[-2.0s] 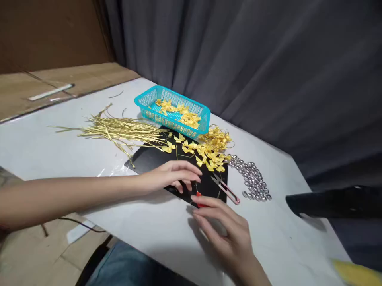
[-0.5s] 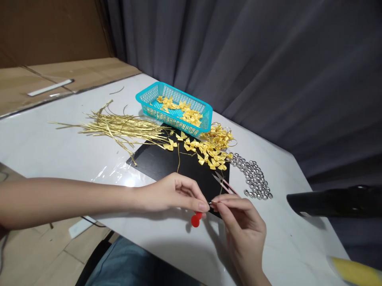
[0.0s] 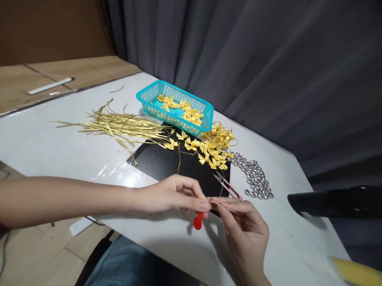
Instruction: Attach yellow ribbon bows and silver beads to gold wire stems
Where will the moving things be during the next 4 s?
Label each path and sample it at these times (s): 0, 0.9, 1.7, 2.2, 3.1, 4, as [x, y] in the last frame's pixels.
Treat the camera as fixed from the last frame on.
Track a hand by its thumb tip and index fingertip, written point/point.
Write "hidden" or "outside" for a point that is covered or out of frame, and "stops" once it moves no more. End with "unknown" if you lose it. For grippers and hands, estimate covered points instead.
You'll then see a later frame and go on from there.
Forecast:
red needle threader: [198, 222] [198, 221] [199, 217] [200, 215] [193, 203] [191, 205]
sewing needle: [222, 207] [216, 205] [213, 205] [211, 204] hidden hidden
left hand: [211, 207]/[204, 207] [210, 208]/[203, 207] [210, 204]/[204, 204] [208, 202]/[203, 202] [202, 193]/[202, 196] [201, 195]/[198, 197]
right hand: [219, 206]/[222, 209] [219, 205]/[223, 210] [213, 212]/[216, 209] [212, 212]/[211, 208] [201, 200]/[201, 202] [196, 204]/[200, 207]

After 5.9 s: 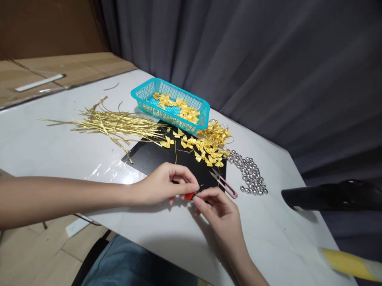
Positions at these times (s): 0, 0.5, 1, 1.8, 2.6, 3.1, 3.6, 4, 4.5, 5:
thin gold thread: hidden [213, 195] [215, 195] [203, 193] [202, 199] [203, 192] [202, 192] stops
left hand: [202, 188]/[197, 192] [202, 189]/[197, 194] [203, 189]/[197, 193] [202, 182]/[202, 185] [203, 189]/[201, 191] [202, 187]/[198, 189] [198, 191]/[196, 194] [197, 192]/[195, 195] stops
right hand: [197, 195]/[199, 196] [220, 171]/[220, 172] [222, 170]/[222, 175] [207, 189]/[205, 192] [200, 189]/[198, 190] [209, 188]/[207, 190] [207, 191]/[207, 195] stops

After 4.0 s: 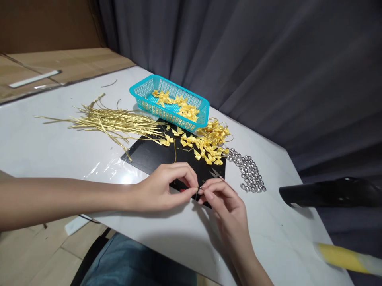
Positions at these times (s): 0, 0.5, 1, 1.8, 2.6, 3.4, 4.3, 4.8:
sewing needle: hidden hidden hidden hidden hidden hidden [194, 206] [195, 197]
left hand: [197, 190]/[195, 193] [196, 190]/[196, 193] [195, 191]/[195, 195] [195, 192]/[196, 196] [196, 193]/[197, 197] [194, 198]/[195, 204] [195, 199]/[194, 200] [199, 188]/[192, 190]
right hand: [207, 190]/[205, 196] [205, 189]/[204, 193] [205, 188]/[204, 193] [204, 189]/[203, 193] [203, 190]/[201, 195] [202, 188]/[200, 194] [216, 178]/[214, 180] [215, 182]/[216, 186]

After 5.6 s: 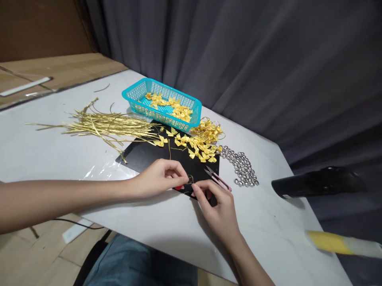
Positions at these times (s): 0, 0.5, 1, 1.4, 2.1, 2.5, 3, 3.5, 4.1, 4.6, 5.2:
red needle threader: [178, 188] [178, 187] [177, 187] [174, 188] [172, 188] [170, 187] [170, 183] [171, 180] [173, 176] [167, 155] [168, 155]
thin gold thread: [191, 180] [192, 180] [195, 178] [197, 175] [202, 171] [201, 170] [201, 168] [202, 165] [218, 157] [194, 160] [194, 179]
sewing needle: [192, 185] [194, 185] [196, 182] [199, 178] [204, 175] [207, 173] [212, 170] [237, 167] [267, 164] hidden hidden
left hand: [191, 180]/[186, 182] [190, 181]/[187, 183] [191, 180]/[185, 182] [190, 180]/[184, 182] [187, 180]/[180, 184] [186, 178]/[178, 181] [184, 173]/[178, 176] [185, 170]/[179, 173] [185, 164]/[178, 168] [180, 156]/[180, 151] [195, 180]/[188, 186]
right hand: [195, 186]/[193, 193] [195, 186]/[193, 195] [197, 184]/[194, 191] [200, 182]/[198, 189] [206, 178]/[203, 186] [208, 176]/[206, 182] [216, 172]/[214, 177] [223, 169]/[223, 171] [263, 166]/[263, 170] [226, 173]/[223, 176] [202, 185]/[199, 189]

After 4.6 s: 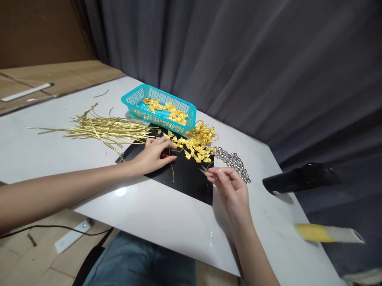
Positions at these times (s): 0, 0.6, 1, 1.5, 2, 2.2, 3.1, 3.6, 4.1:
thin gold thread: [190, 159] [190, 176] [191, 172] [192, 182] [195, 183] [195, 181] [194, 182] [194, 182] [192, 186]
sewing needle: hidden hidden hidden [213, 210] [220, 218] [221, 219] [219, 218] [221, 216] [222, 222]
left hand: [177, 157]/[177, 152] [191, 177]/[184, 183] [187, 169]/[183, 172] [184, 169]/[174, 172] [181, 161]/[174, 166] [182, 162]/[175, 166] [180, 160]/[173, 166] [178, 159]/[171, 164] [180, 165]/[170, 169]
right hand: [218, 170]/[216, 173] [197, 181]/[194, 185] [203, 179]/[200, 183] [217, 217]/[214, 218] [225, 226]/[219, 227] [227, 226]/[221, 228] [222, 225]/[218, 228] [224, 225]/[220, 228] [230, 221]/[227, 224]

